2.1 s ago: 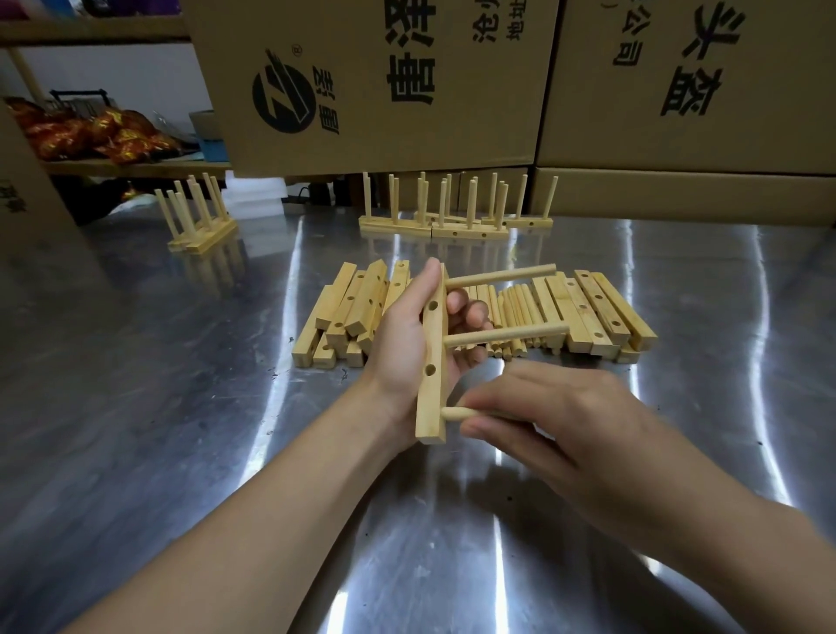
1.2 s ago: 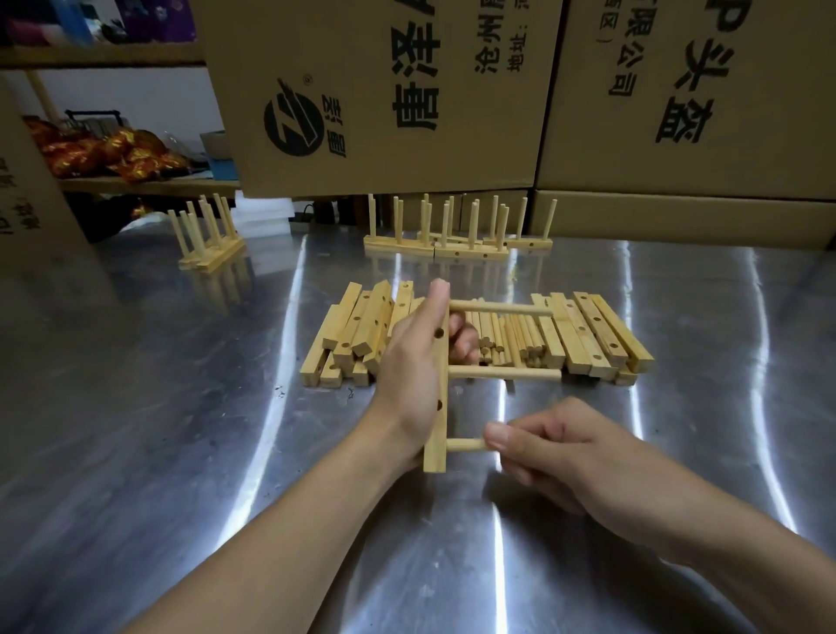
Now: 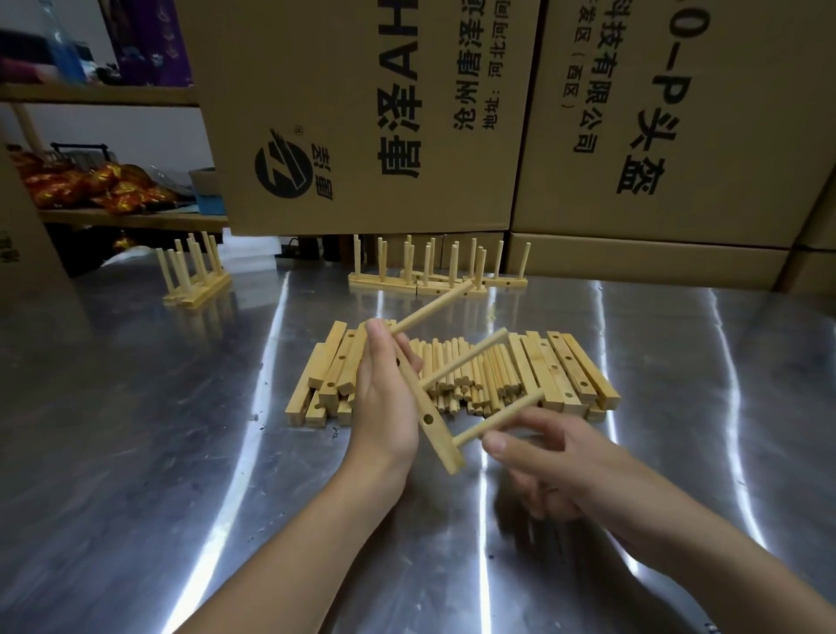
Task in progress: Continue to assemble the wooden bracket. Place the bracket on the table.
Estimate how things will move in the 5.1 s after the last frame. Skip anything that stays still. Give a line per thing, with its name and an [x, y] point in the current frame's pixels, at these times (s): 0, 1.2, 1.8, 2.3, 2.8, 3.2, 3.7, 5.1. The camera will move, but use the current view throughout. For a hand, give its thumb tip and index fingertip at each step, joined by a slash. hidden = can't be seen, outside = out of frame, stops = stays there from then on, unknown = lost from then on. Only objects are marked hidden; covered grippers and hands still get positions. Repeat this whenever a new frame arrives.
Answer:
wooden bracket bar with pegs: [421, 403] hidden hidden [380, 289] stops
round wooden dowel: [498, 417] hidden hidden [406, 267] stops
wooden bar with holes: [592, 369] [592, 369] [592, 369] [592, 369] [594, 367] [631, 354] [528, 381] [477, 446]

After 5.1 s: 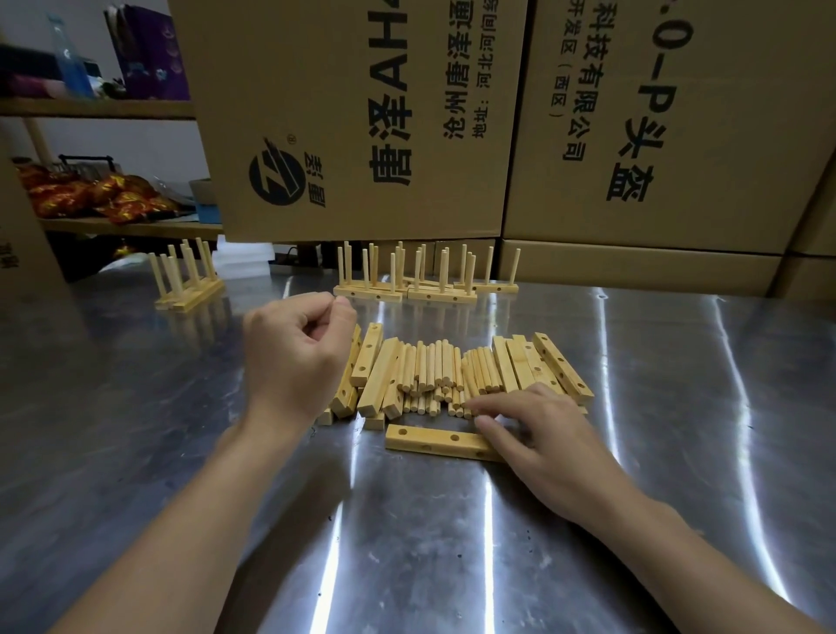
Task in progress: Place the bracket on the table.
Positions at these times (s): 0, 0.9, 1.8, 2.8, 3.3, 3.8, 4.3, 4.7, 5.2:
wooden bar with holes: [447, 443] [469, 449] [469, 449] [469, 449] [469, 449] [450, 398] [455, 428] [457, 431] [441, 431]
round wooden dowel: hidden [363, 583] [453, 461] [483, 372] [518, 365] [554, 372] [528, 377] [531, 388] [515, 400]
left hand: [338, 300]/[330, 355] [446, 512]/[387, 478] [483, 414]/[485, 425] [437, 356]/[446, 351] [447, 394]/[447, 377] [439, 362]/[440, 352] [452, 372]/[471, 360] [472, 380]/[476, 353] [473, 389]/[480, 363]
right hand: [478, 418]/[461, 399] [534, 389]/[534, 388] [507, 393]/[494, 386] [517, 386]/[521, 379] [517, 384]/[514, 390] [531, 380]/[537, 367] [512, 385]/[519, 374] [508, 380]/[507, 403] [509, 369]/[500, 430]

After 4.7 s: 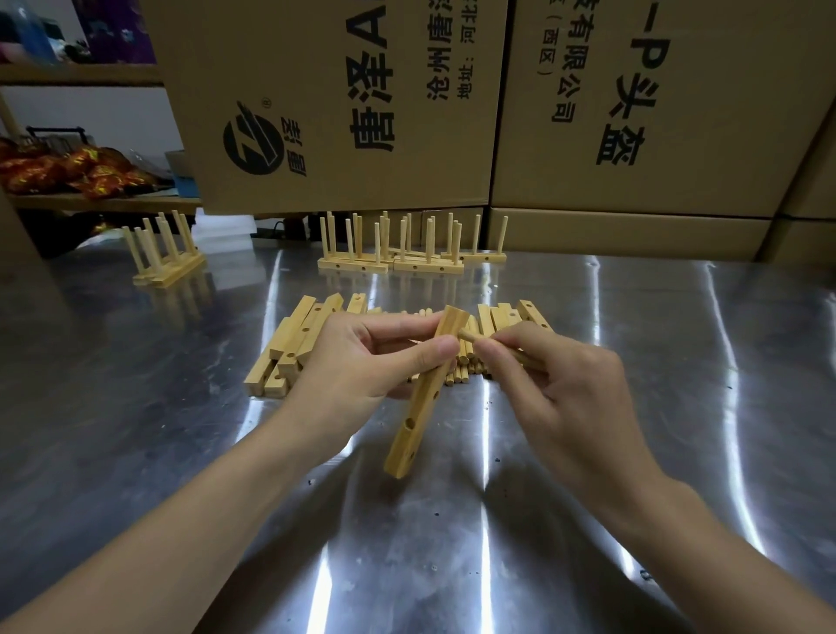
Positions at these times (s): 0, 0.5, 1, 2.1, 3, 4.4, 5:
wooden bar with holes: [426, 392] [411, 393] [403, 416] [313, 362] [322, 366] [347, 382] [343, 377]
round wooden dowel: [503, 349] [489, 361] [490, 377] [312, 272] [325, 278] [373, 287] [404, 294]
round wooden dowel: hidden hidden hidden hidden [451, 323] [404, 356] [413, 361]
left hand: [446, 344]/[453, 317] [449, 353]/[456, 327] [461, 363]/[462, 376] [312, 298]/[322, 303] [326, 299]/[338, 308] [361, 301]/[376, 313] [373, 301]/[391, 319]
right hand: [483, 342]/[483, 366] [485, 332]/[475, 393] [493, 316]/[456, 390] [490, 380]/[493, 380] [500, 322]/[491, 305] [460, 360]/[449, 341] [466, 360]/[455, 343]

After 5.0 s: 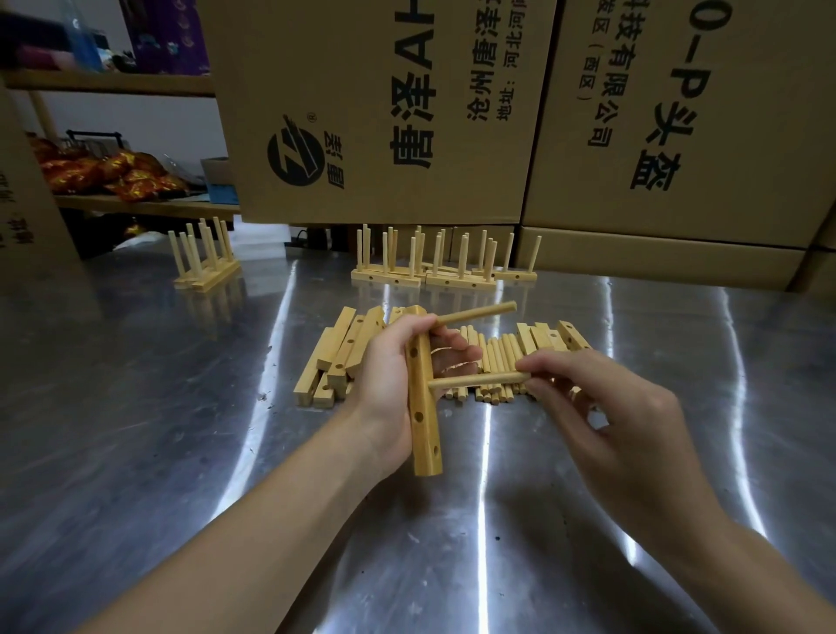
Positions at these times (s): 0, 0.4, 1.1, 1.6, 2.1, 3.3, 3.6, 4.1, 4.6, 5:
wooden bar with holes: [422, 395] [429, 400] [434, 405] [391, 377] [392, 377] [400, 385] [399, 384] [395, 379] [401, 379] [403, 379]
round wooden dowel: [475, 314] [489, 325] [509, 346] [403, 285] [403, 282] [426, 295] [428, 295] [427, 292] [449, 299] [455, 301]
round wooden dowel: [478, 380] [484, 390] [492, 411] [429, 329] [428, 330] [446, 350] [447, 351] [445, 350] [456, 363] [460, 365]
round wooden dowel: hidden hidden hidden hidden [544, 344] [474, 404] [470, 403] [469, 405] [468, 431] [467, 433]
left hand: [433, 317]/[456, 336] [445, 323]/[471, 346] [466, 331]/[478, 349] [386, 304]/[394, 314] [385, 303]/[396, 313] [400, 311]/[408, 324] [402, 310]/[411, 324] [397, 306]/[406, 321] [411, 307]/[420, 327] [414, 306]/[425, 329]
right hand: [534, 382]/[522, 364] [528, 381]/[537, 422] [522, 378]/[536, 447] [533, 384]/[538, 358] [549, 348]/[550, 345] [522, 389]/[514, 376] [517, 389]/[512, 379] [518, 393]/[513, 387] [511, 403]/[531, 454] [503, 404]/[533, 474]

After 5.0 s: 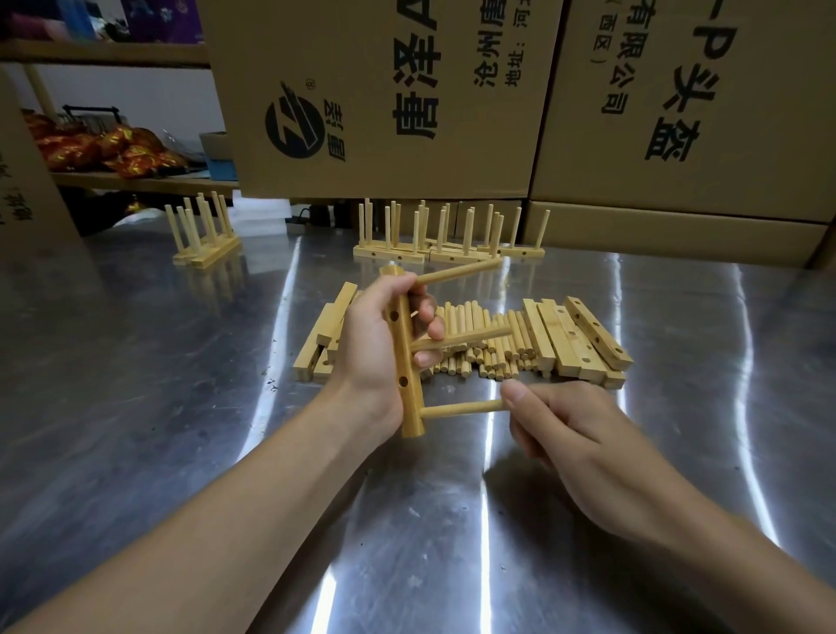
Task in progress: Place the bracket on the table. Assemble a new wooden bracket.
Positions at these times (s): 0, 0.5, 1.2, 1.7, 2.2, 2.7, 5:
wooden bar with holes: [404, 353] [407, 356] [397, 359] [385, 352] [383, 353] [386, 358] hidden
round wooden dowel: [458, 272] [463, 278] [440, 272] [402, 255] [397, 258] [376, 269] hidden
round wooden dowel: [462, 339] [466, 345] [452, 335] [428, 307] [426, 310] [407, 298] hidden
round wooden dowel: [469, 408] [470, 409] [469, 398] [456, 367] [454, 369] [438, 337] hidden
left hand: [415, 277]/[427, 301] [421, 280]/[430, 303] [406, 285]/[412, 302] [377, 275]/[389, 288] [374, 275]/[384, 289] [373, 293]/[379, 298] unknown
right hand: [507, 378]/[538, 449] [500, 385]/[520, 447] [531, 358]/[504, 410] [533, 372]/[541, 385] [520, 353]/[520, 337] [566, 341]/[551, 328] unknown

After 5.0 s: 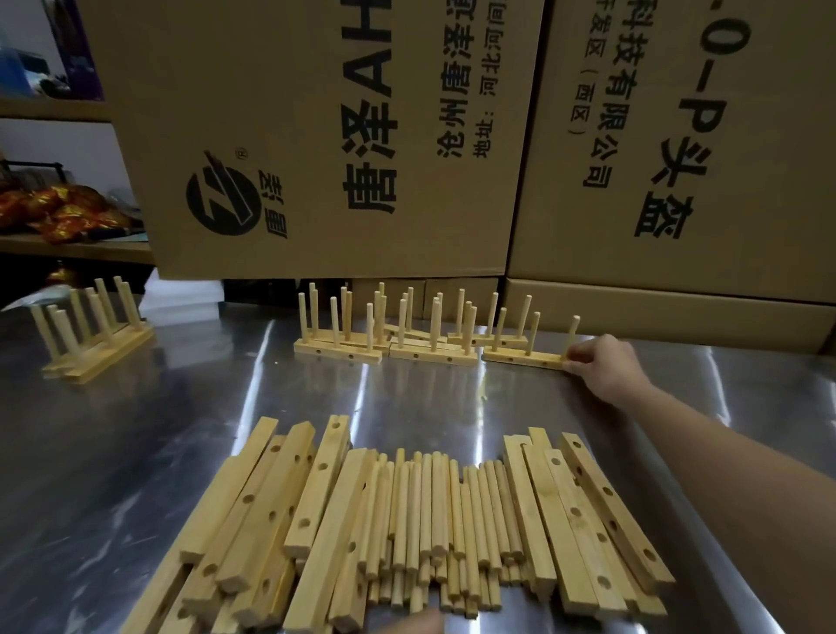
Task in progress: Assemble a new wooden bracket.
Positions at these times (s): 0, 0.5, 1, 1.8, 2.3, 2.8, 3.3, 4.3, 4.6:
wooden bar with holes: [617, 510] [617, 510] [617, 510] outside outside outside outside outside outside

